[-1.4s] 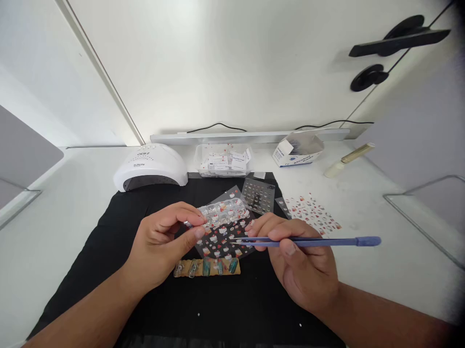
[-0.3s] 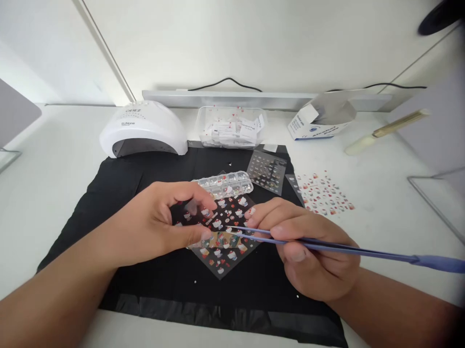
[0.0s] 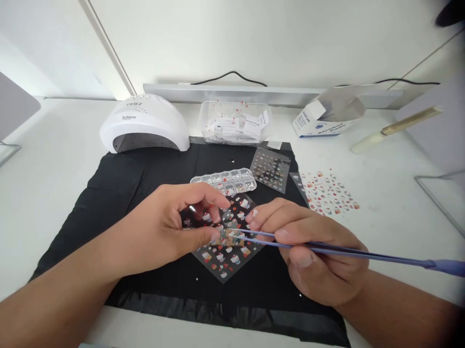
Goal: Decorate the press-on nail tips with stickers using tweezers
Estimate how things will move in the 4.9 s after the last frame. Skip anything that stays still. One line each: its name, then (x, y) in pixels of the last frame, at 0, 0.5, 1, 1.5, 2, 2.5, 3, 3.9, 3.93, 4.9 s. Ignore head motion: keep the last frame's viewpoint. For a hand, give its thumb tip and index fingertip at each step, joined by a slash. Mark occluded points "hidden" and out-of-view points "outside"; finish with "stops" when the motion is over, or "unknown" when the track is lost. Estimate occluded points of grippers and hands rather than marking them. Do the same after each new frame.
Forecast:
purple tweezers: (334, 250) (331, 256) (335, 255) (333, 250) (334, 252) (330, 251) (333, 252) (322, 233) (321, 232) (290, 214)
clear cartoon cat sticker sheet: (224, 242) (223, 230) (226, 226) (225, 227) (225, 227) (225, 227) (224, 227) (203, 175) (197, 177) (197, 177)
left hand: (218, 230)/(227, 215) (219, 227)/(231, 217) (220, 230)/(234, 213) (220, 224)/(233, 213) (217, 223)/(232, 216) (218, 223)/(234, 216) (215, 225)/(235, 216) (203, 192)/(205, 158) (208, 208)/(214, 171) (210, 242)/(220, 223)
right hand: (289, 255)/(275, 238) (289, 265)/(275, 246) (291, 262)/(280, 248) (287, 256)/(279, 240) (284, 253)/(273, 240) (279, 253)/(272, 241) (278, 249)/(269, 230) (274, 229)/(256, 230) (274, 230)/(256, 232) (257, 215)/(249, 224)

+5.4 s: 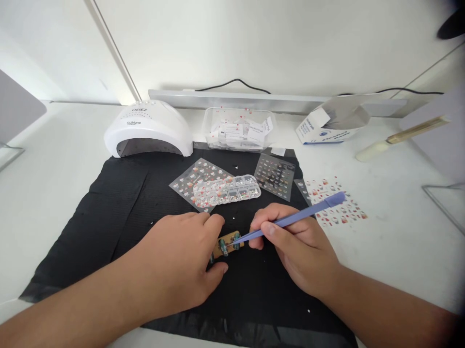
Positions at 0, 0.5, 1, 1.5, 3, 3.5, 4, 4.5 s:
purple tweezers: (288, 220) (287, 220) (286, 220) (288, 218) (306, 200) stops
cardboard strip with teal nail tips: (215, 248) (215, 249) (215, 248) (215, 248) (216, 253) (207, 254) stops
left hand: (218, 257)/(219, 236) (218, 258)/(221, 234) (218, 260)/(221, 236) (221, 259)/(219, 238) (218, 259)/(226, 260) (196, 196)/(200, 182) (208, 203)/(195, 167) (203, 193)/(201, 165)
right hand: (257, 221)/(255, 231) (256, 221)/(254, 228) (256, 221)/(254, 230) (258, 218)/(255, 227) (292, 189)/(290, 199) (294, 187)/(292, 197) (288, 187)/(284, 196) (289, 188)/(285, 199)

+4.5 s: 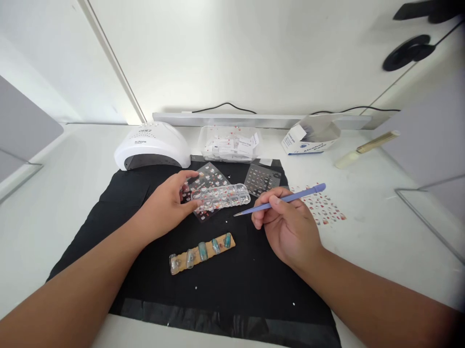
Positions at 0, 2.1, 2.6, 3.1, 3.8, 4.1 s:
purple tweezers: (280, 201) hidden hidden hidden (285, 204) (289, 205)
clear cartoon cat sticker sheet: (205, 191) (221, 204) stops
cardboard strip with pink and grey nail tips: hidden (67, 129) (69, 125) (78, 147) (68, 193) (67, 201)
left hand: (199, 200)/(198, 176) (100, 141)/(92, 137) (99, 130)/(91, 126) (95, 166)/(89, 159) (53, 216)/(48, 210) (53, 221)/(48, 215)

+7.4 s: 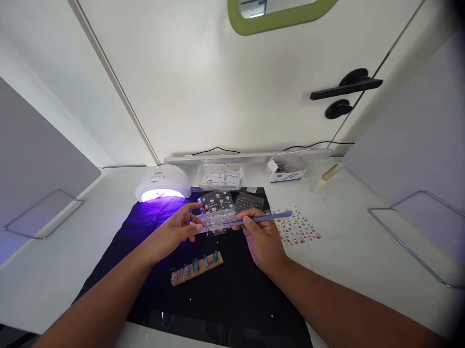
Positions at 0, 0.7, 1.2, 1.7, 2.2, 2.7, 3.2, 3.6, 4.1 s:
purple tweezers: (254, 219) (260, 231) (260, 238) (260, 242) (260, 238) (259, 240) (259, 242) (261, 243) (259, 237)
left hand: (203, 225)/(204, 207) (205, 228)/(200, 202) (211, 243)/(213, 226) (210, 242)/(211, 227) (207, 239)/(209, 227) (203, 231)/(207, 218) (206, 233)/(208, 220) (203, 230)/(205, 220) (201, 229)/(202, 223)
right hand: (242, 214)/(237, 219) (240, 229)/(233, 229) (240, 237)/(230, 234) (241, 243)/(230, 237) (243, 238)/(233, 234) (243, 240)/(232, 237) (241, 244)/(231, 238) (244, 243)/(233, 237) (244, 237)/(235, 234)

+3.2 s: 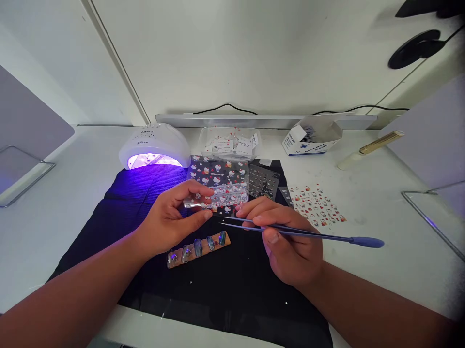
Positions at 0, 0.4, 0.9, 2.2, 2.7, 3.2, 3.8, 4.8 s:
purple tweezers: (299, 232) (306, 234) (301, 225) (300, 234) (299, 234) (301, 237) (303, 241) (301, 244)
clear cartoon cat sticker sheet: (219, 186) (218, 186) (216, 190) (223, 191) (221, 194) (228, 190) stops
left hand: (211, 212)/(214, 195) (208, 208)/(210, 195) (204, 206)/(206, 199) (209, 214)/(212, 201) (215, 226)/(223, 210) (211, 212)/(213, 194) (216, 215)/(220, 200) (217, 214)/(221, 201)
right hand: (265, 231)/(254, 224) (271, 231)/(259, 223) (272, 222)/(261, 219) (266, 231)/(255, 223) (264, 232)/(252, 224) (269, 233)/(258, 224) (264, 234)/(255, 222) (264, 238)/(254, 226)

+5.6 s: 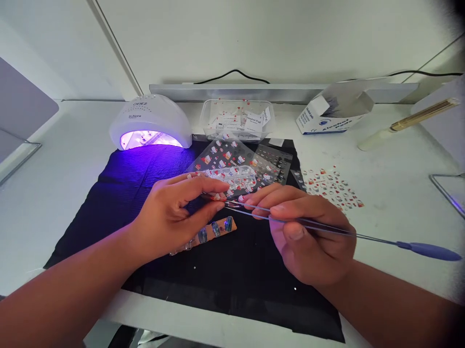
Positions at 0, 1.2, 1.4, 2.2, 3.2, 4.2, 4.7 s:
purple tweezers: (336, 230) (319, 226) (318, 226) (320, 225) (316, 225) (320, 225) (323, 217)
left hand: (222, 201)/(233, 192) (219, 199)/(227, 194) (220, 200)/(228, 196) (219, 198)/(228, 191) (217, 197)/(225, 193) (217, 196)/(225, 184) (217, 195)/(224, 180)
right hand: (285, 226)/(273, 215) (281, 223)/(271, 209) (281, 223)/(271, 209) (282, 223)/(274, 209) (279, 221)/(268, 210) (279, 220)/(267, 209) (277, 210)/(265, 204)

